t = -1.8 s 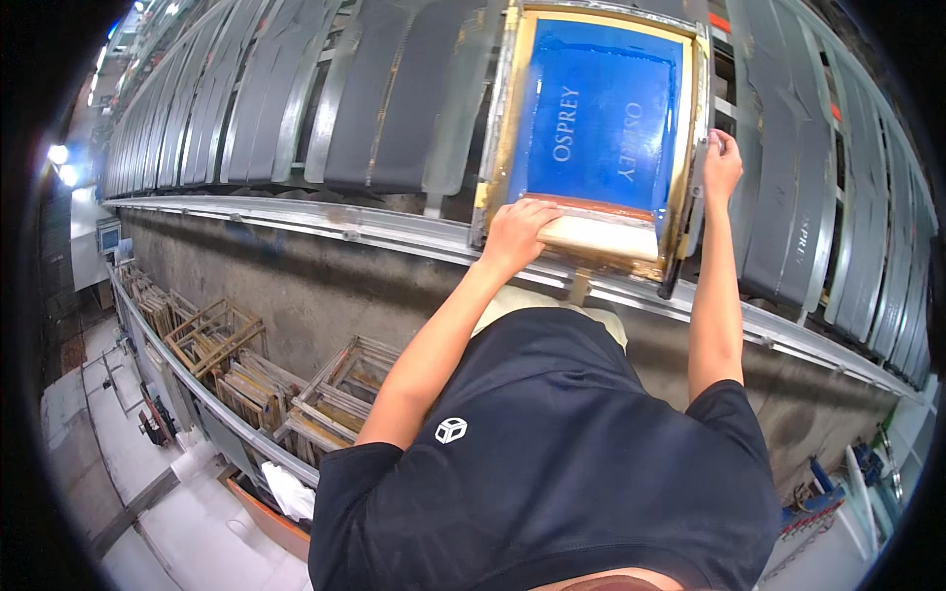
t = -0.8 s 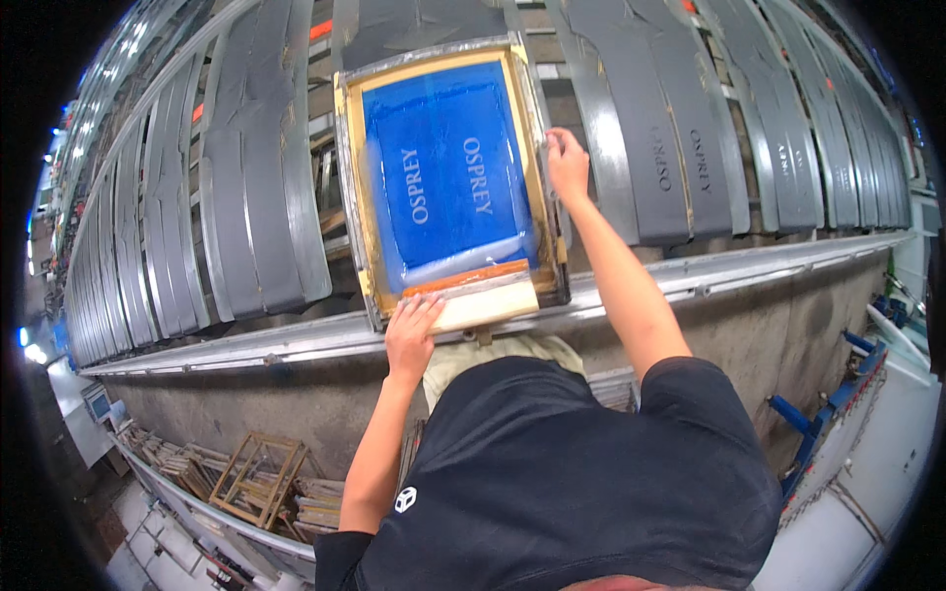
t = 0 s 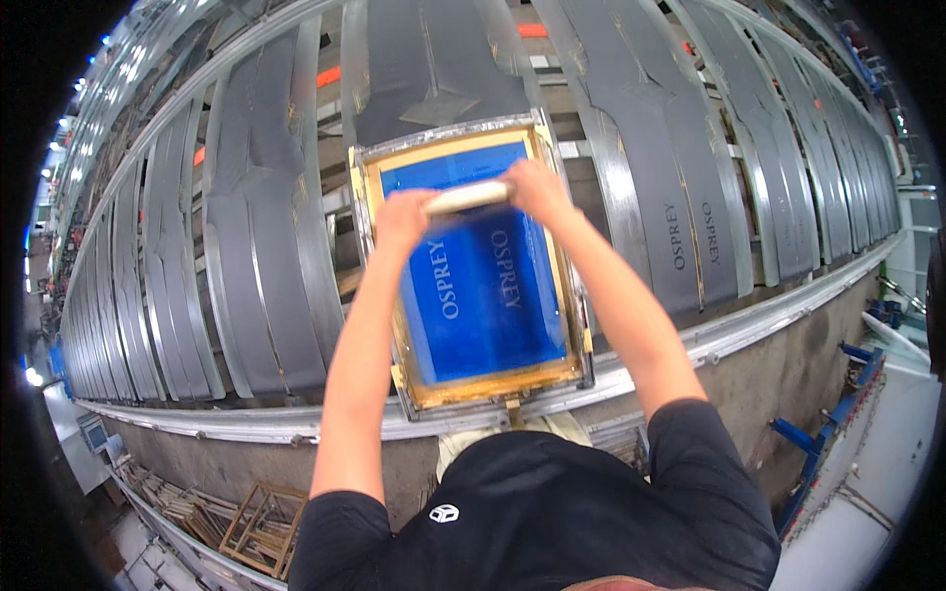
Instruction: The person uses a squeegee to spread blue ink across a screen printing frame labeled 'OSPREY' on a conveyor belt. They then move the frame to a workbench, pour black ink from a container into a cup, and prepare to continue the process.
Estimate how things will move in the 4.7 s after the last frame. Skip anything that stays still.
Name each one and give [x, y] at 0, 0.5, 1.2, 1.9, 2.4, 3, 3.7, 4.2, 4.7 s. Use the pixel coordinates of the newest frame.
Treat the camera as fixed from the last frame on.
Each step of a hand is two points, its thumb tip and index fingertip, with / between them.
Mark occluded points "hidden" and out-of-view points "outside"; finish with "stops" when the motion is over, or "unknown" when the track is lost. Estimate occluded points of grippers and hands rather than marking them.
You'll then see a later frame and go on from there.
blue OSPREY screen printing frame: [473, 266] [473, 266] [473, 266] [461, 266] [327, 295] [273, 318] stops
wooden squeegee with orange blade: [466, 198] [486, 356] [469, 224] [496, 357] [373, 378] [299, 396] [265, 284] [275, 335] [261, 326]
left hand: [421, 210]/[437, 193] [444, 373]/[460, 351] [422, 240]/[431, 223] [448, 375]/[458, 356] [342, 400]/[341, 378] [277, 415]/[277, 397] [237, 304]/[241, 286] [251, 347]/[255, 333] [238, 336]/[241, 325]
right hand: [512, 192]/[504, 180] [541, 351]/[526, 339] [522, 223]/[513, 207] [565, 210]/[569, 198] [418, 233]/[426, 226] [336, 274]/[342, 265] [290, 288]/[290, 259] [309, 342]/[295, 326] [297, 325]/[278, 310]

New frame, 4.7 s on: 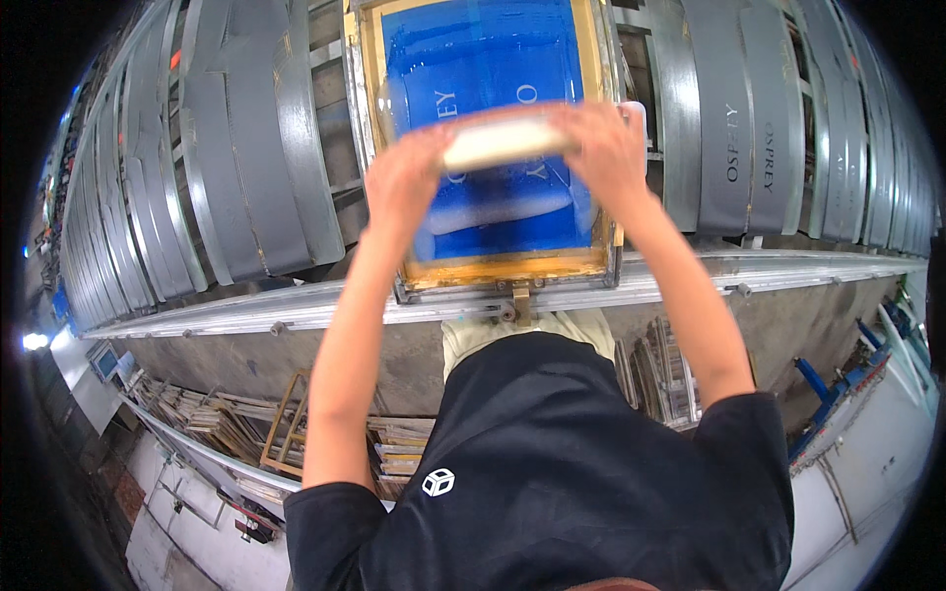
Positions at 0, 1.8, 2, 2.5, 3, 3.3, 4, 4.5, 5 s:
blue OSPREY screen printing frame: [485, 130] [484, 125] [481, 120] [491, 113] [349, 150] [275, 179] [278, 163] [293, 169] [275, 184]
wooden squeegee with orange blade: [500, 140] [375, 194] [378, 158] [510, 136] [364, 258] [282, 271] [253, 263] [295, 297] [256, 142]
left hand: [430, 156]/[450, 137] [394, 235]/[379, 229] [398, 205]/[375, 197] [472, 201]/[475, 156] [322, 299]/[327, 268] [257, 300]/[256, 277] [236, 297]/[231, 278] [265, 308]/[269, 294] [223, 173]/[230, 155]
right hand: [571, 149]/[554, 121] [587, 100]/[612, 77] [585, 100]/[611, 78] [615, 74]/[614, 61] [455, 90]/[452, 81] [345, 125]/[347, 117] [343, 114]/[346, 104] [353, 115]/[356, 105] [272, 140]/[268, 110]

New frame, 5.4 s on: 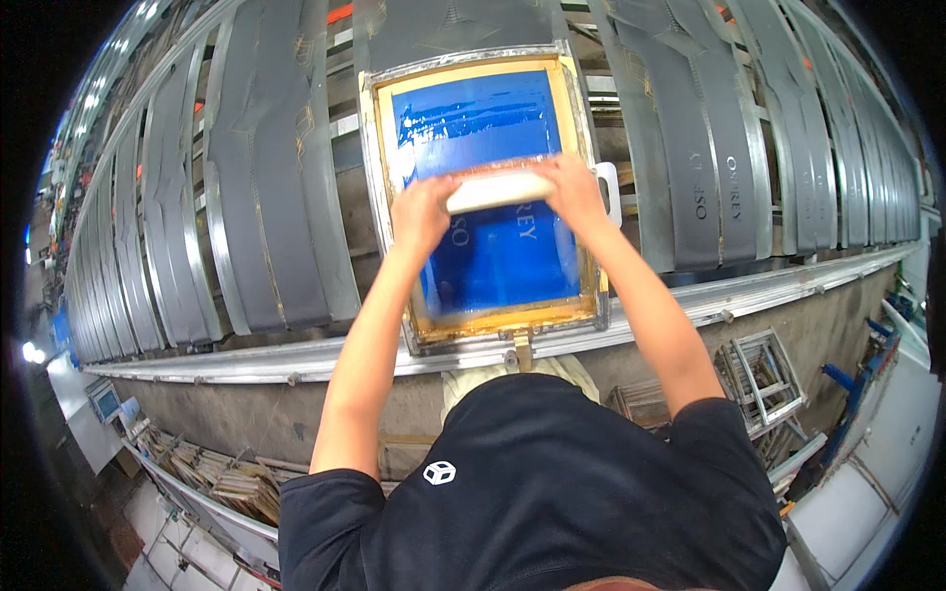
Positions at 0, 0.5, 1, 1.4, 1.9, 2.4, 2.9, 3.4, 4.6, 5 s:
blue OSPREY screen printing frame: [486, 198] [486, 198] [486, 198] [486, 198] [486, 198] [416, 198] [284, 246] stops
wooden squeegee with orange blade: [497, 188] [502, 239] [484, 100] [494, 176] [502, 295] [447, 308] [308, 326] [313, 349] [300, 327] [274, 204]
left hand: [440, 198]/[456, 184] [443, 257]/[459, 239] [428, 117]/[441, 103] [436, 189]/[450, 174] [454, 313]/[467, 295] [408, 336]/[411, 309] [281, 348]/[283, 329] [286, 367]/[288, 347] [275, 335]/[279, 321] [248, 224]/[252, 210]
right hand: [549, 188]/[538, 171] [562, 242]/[547, 220] [538, 104]/[529, 86] [547, 178]/[538, 161] [587, 216]/[594, 190] [535, 138]/[533, 135] [352, 200]/[357, 192] [356, 198]/[360, 189] [339, 328]/[324, 312] [314, 199]/[302, 183]

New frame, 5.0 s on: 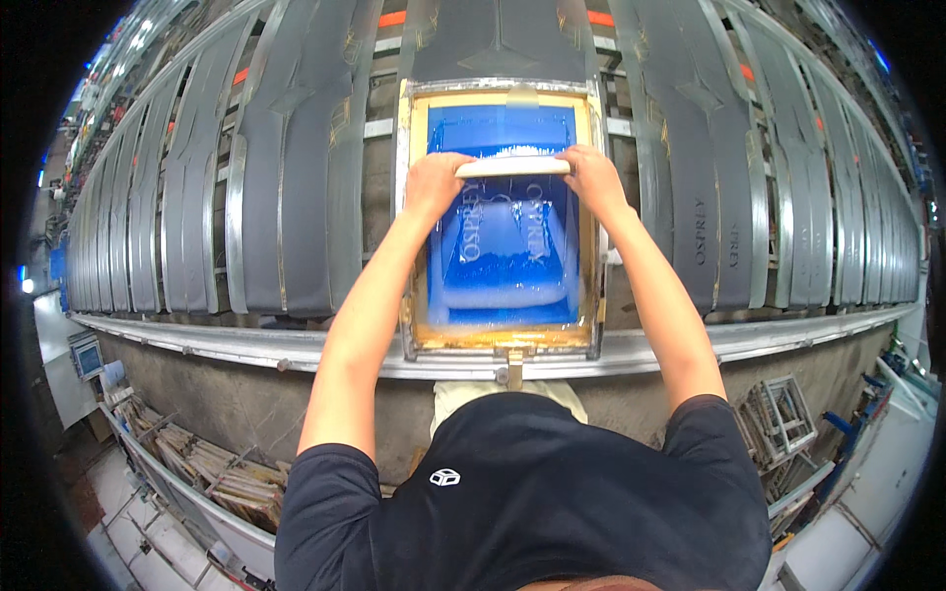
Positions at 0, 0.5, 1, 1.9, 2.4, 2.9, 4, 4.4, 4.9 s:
blue OSPREY screen printing frame: [501, 219] [501, 219] [501, 219] [294, 232] [292, 242] [298, 233] [289, 238] stops
wooden squeegee with orange blade: [511, 167] [512, 216] [511, 306] [305, 314] [301, 335] [293, 228] [293, 250] [306, 152] [298, 301]
left hand: [461, 177]/[473, 162] [460, 219]/[471, 209] [458, 316]/[472, 300] [278, 327]/[283, 308] [269, 347]/[274, 329] [263, 249]/[270, 230] [263, 260]/[270, 247] [274, 168]/[282, 156] [267, 298]/[276, 291]
right hand: [567, 180]/[560, 159] [566, 229]/[561, 209] [608, 218]/[619, 201] [374, 195]/[379, 191] [375, 196]/[380, 188] [371, 208]/[382, 195] [337, 251]/[325, 235] [341, 152]/[342, 139] [339, 302]/[329, 289]

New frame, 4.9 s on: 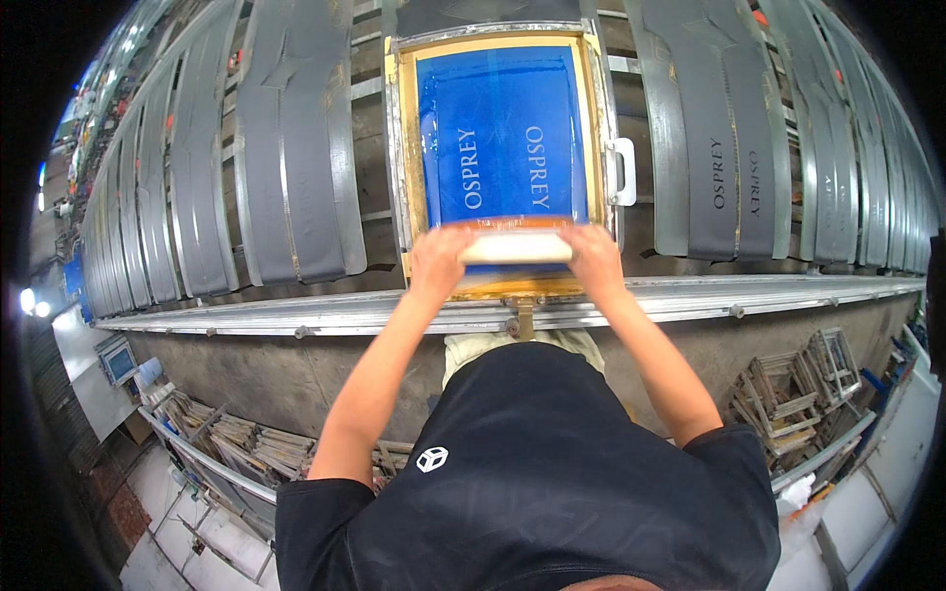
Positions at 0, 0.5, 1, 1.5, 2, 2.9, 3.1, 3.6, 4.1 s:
blue OSPREY screen printing frame: [501, 165] [504, 172] [327, 193] [293, 209] [306, 205] [293, 206] stops
wooden squeegee with orange blade: [513, 245] [515, 262] [354, 275] [312, 289] [311, 269] [304, 246] [307, 287] [296, 141] [301, 187]
left hand: [456, 244]/[474, 234] [465, 275]/[479, 254] [319, 293]/[323, 271] [285, 310]/[288, 290] [285, 286]/[288, 268] [277, 254]/[283, 241] [281, 291]/[287, 277] [263, 160]/[274, 143] [267, 197]/[280, 185]
right hand: [574, 244]/[563, 228] [619, 120]/[623, 116] [424, 135]/[429, 130] [377, 156]/[383, 150] [379, 158]/[387, 150] [343, 247]/[331, 231] [346, 290]/[330, 271] [332, 132]/[323, 118] [336, 184]/[327, 170]

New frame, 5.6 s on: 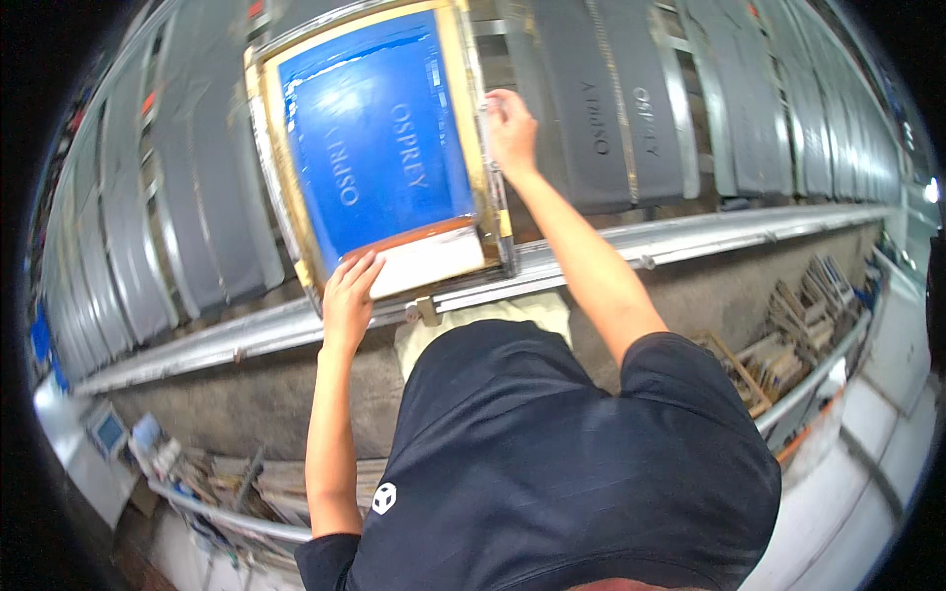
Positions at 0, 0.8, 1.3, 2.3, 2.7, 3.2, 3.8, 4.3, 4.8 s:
blue OSPREY screen printing frame: [378, 154] [372, 160] [370, 163] [370, 163] [370, 163] [370, 163] [258, 201] [211, 228] [223, 228]
wooden squeegee with orange blade: [417, 259] [384, 200] [364, 76] [371, 62] [383, 129] [404, 253] [300, 283] [242, 299] [238, 302]
left hand: [359, 294]/[377, 260] [337, 232]/[349, 207] [316, 106]/[331, 87] [317, 86]/[332, 69] [330, 146]/[344, 132] [354, 278]/[365, 254] [276, 314]/[272, 287] [216, 331]/[216, 309] [216, 324]/[216, 305]
right hand: [490, 101]/[491, 97] [491, 107]/[493, 100] [416, 79]/[408, 62] [423, 56]/[413, 42] [438, 122]/[426, 107] [468, 189]/[477, 156] [344, 120]/[351, 114] [264, 173]/[269, 167] [266, 168]/[275, 160]

